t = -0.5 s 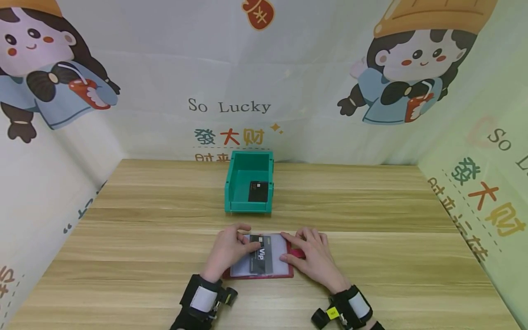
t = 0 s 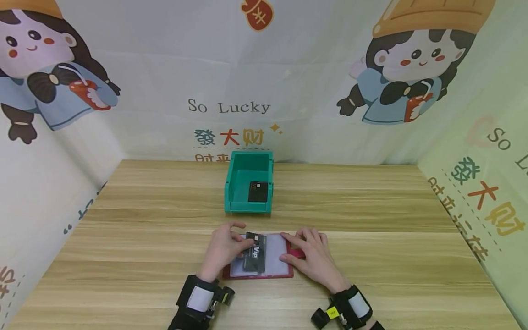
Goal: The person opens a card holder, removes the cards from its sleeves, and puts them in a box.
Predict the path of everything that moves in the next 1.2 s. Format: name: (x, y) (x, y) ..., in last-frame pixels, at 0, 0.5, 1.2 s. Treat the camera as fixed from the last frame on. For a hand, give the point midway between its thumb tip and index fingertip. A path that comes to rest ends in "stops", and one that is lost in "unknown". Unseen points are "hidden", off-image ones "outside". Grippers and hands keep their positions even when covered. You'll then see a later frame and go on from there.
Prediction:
black VIP card: (255, 252) (239, 221) (254, 182)
left hand: (244, 230) (230, 208) (243, 176)

